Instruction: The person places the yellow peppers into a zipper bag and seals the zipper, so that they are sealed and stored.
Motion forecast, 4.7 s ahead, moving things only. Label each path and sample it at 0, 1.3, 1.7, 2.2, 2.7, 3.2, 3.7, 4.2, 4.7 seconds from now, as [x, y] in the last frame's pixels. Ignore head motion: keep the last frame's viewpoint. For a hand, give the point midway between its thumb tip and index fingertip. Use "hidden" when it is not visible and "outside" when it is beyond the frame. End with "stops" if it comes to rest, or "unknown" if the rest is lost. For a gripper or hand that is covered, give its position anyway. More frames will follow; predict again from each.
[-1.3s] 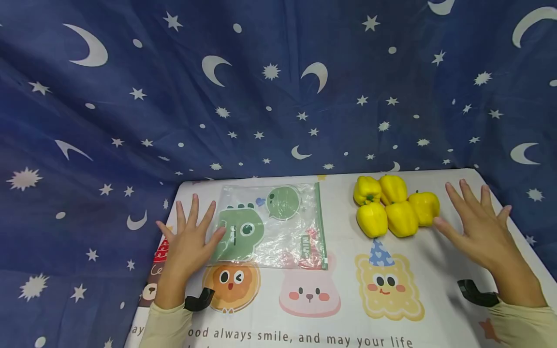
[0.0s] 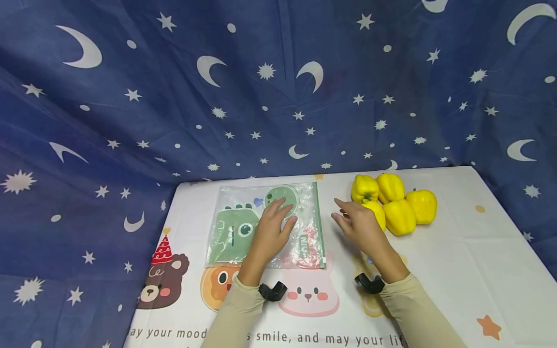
left hand: [293, 211] [312, 216] [311, 219] [310, 219] [307, 218] [302, 216] [294, 214] stops
right hand: [333, 207] [319, 224] stops

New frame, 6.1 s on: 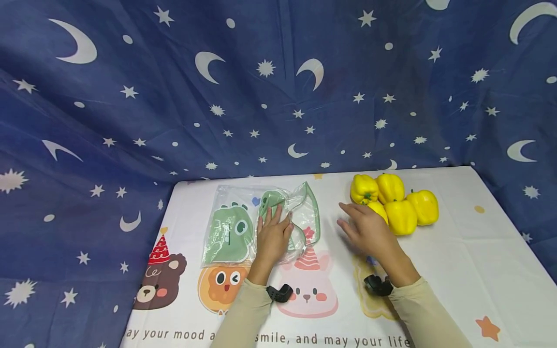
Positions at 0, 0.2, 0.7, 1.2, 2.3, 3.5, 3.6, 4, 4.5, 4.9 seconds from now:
yellow bell pepper: [375, 212] [375, 212] [369, 220] [369, 220] [363, 220] [340, 214] [339, 213] [331, 212] [326, 210] [323, 209]
right hand: [338, 213] [351, 210] [371, 212] [372, 212] [363, 211] [344, 203] [343, 203] [336, 202] [332, 201] [329, 200]

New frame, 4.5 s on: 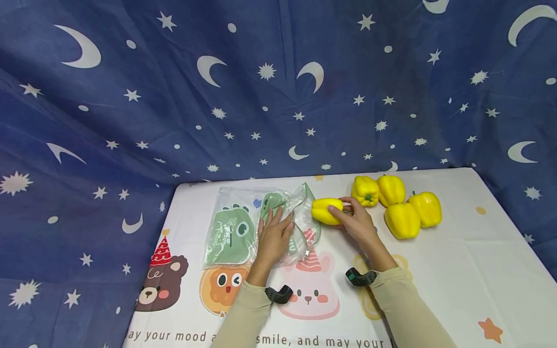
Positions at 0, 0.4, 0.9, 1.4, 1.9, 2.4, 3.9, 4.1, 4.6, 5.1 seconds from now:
yellow bell pepper: [327, 212] [324, 211] [321, 207] [318, 209] [312, 209] [310, 209] [305, 209] stops
right hand: [333, 202] [330, 202] [336, 202] [333, 207] [329, 209] [327, 210] [321, 209] stops

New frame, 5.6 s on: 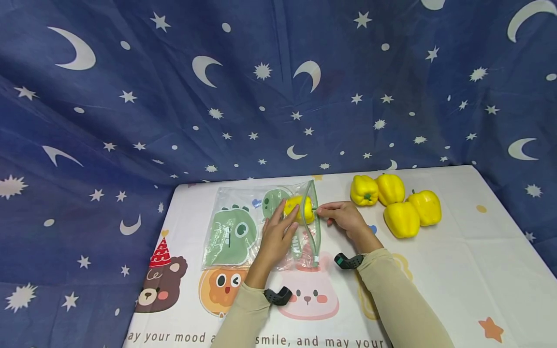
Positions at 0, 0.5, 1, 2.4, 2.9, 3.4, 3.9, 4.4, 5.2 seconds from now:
right hand: [317, 210] [315, 211] [317, 211] [352, 196] [372, 185] [370, 188] [369, 187] [367, 187] [361, 188]

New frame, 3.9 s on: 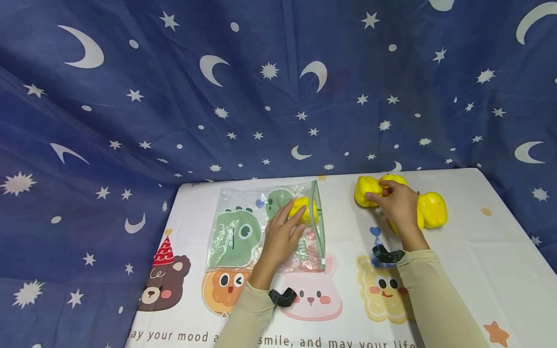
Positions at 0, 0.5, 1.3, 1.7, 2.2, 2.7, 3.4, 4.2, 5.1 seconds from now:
yellow bell pepper: [368, 191] [368, 192] [364, 192] [361, 191] [356, 193] [349, 198] [344, 208] [337, 223] [329, 231]
right hand: [374, 188] [371, 188] [365, 189] [362, 189] [359, 191] [354, 196] [350, 204] [345, 218] [340, 226]

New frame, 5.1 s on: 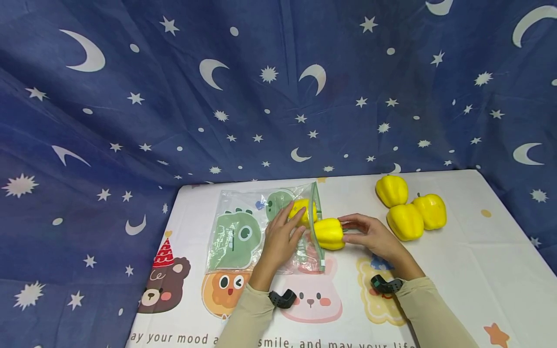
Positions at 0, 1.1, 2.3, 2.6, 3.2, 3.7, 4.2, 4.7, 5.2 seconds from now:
yellow bell pepper: [328, 233] [325, 233] [317, 235] [314, 236] [309, 238] stops
right hand: [340, 228] [344, 229] [334, 230] [331, 231] [324, 233] [325, 235] [336, 229] [352, 218] [377, 206]

